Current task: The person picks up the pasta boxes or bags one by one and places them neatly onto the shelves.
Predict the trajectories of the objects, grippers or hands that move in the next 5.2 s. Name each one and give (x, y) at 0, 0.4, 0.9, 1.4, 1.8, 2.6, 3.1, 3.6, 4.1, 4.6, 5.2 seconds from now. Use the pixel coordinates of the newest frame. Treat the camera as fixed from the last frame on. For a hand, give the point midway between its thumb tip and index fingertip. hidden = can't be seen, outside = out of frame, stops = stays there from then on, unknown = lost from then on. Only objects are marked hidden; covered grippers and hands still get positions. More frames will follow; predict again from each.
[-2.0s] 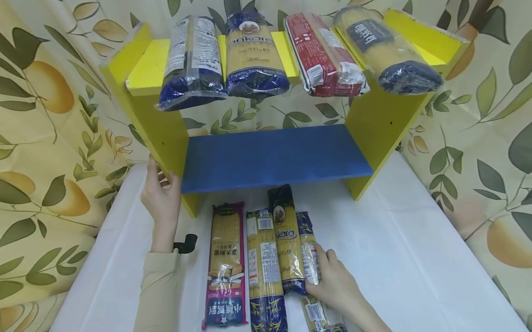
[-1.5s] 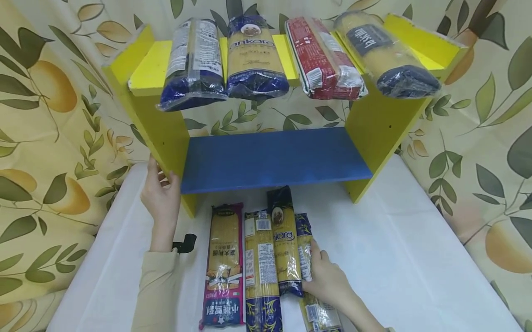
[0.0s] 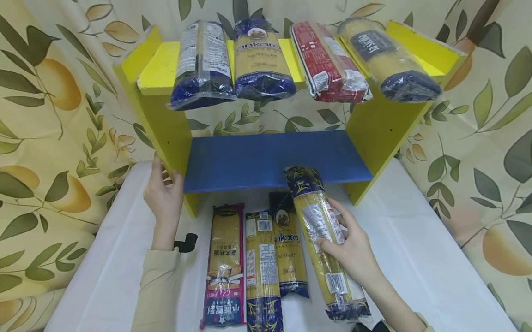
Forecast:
spaghetti bag with blue patterned ends: (324, 238) (285, 198) (248, 170) (224, 167) stops
right hand: (331, 218) (296, 181) (257, 152) (236, 147) (232, 149) (254, 176) (279, 204) (300, 223) (298, 232) (298, 232) (305, 241)

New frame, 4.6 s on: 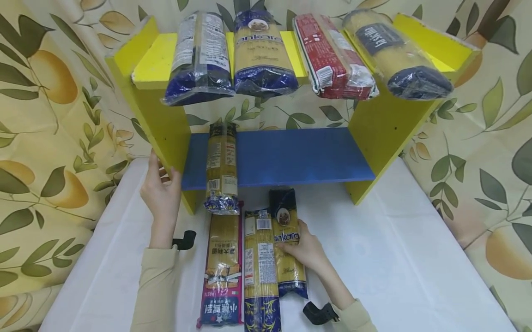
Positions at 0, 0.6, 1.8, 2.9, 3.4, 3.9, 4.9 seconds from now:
yellow Ankara spaghetti bag: (288, 242) (295, 248) (300, 210) (266, 160) stops
right hand: (298, 231) (305, 240) (310, 201) (276, 152) (284, 153) (288, 178) (288, 245)

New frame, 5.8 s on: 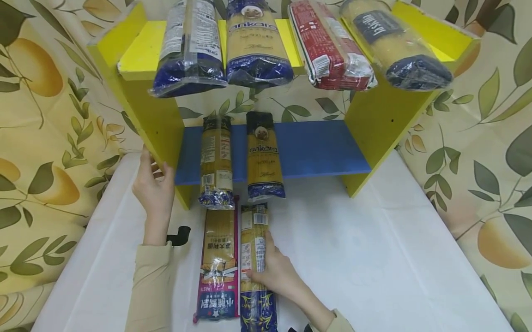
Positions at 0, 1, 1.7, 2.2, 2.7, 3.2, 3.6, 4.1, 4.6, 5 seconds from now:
spaghetti bag with blue patterned ends: (257, 266) (271, 272) (276, 269) (312, 216) (309, 156) (301, 152) stops
right hand: (267, 250) (278, 255) (294, 263) (328, 202) (324, 139) (313, 135) (316, 140) (321, 153) (312, 184) (281, 228)

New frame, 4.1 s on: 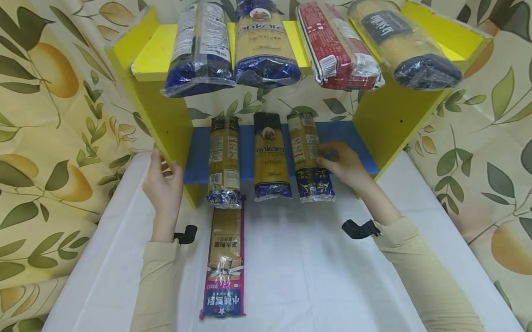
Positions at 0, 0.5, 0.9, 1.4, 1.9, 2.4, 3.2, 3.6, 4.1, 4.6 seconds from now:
pink-edged spaghetti bag: (225, 255) (225, 255) (225, 255) (225, 255) (226, 254) (225, 254) (229, 251) (242, 266) (265, 279) (311, 255)
right hand: (328, 153) (318, 183) (287, 227) (262, 241) (245, 240) (236, 238) (242, 246) (252, 257) (277, 280) (324, 247)

